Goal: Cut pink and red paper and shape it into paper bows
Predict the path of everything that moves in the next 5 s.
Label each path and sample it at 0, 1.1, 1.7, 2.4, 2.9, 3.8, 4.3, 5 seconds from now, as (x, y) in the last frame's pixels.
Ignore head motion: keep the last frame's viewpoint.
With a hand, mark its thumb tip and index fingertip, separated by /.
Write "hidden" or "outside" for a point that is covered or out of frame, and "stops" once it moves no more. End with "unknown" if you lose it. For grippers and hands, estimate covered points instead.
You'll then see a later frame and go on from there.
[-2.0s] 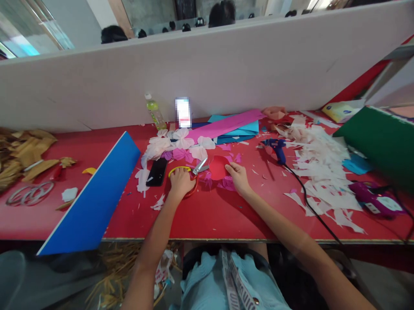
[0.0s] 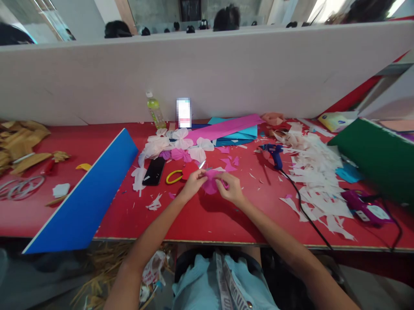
stack of pink paper petals: (211, 182) (212, 203) (215, 204) (217, 202) stops
left hand: (209, 177)/(209, 175) (207, 194)/(206, 196) (211, 195)/(209, 196) stops
right hand: (216, 181)/(212, 178) (217, 194)/(214, 193) (216, 192)/(213, 191) (218, 189)/(215, 190) (218, 189)/(216, 189) (217, 192)/(216, 192) (218, 190)/(217, 191) (221, 186)/(220, 187)

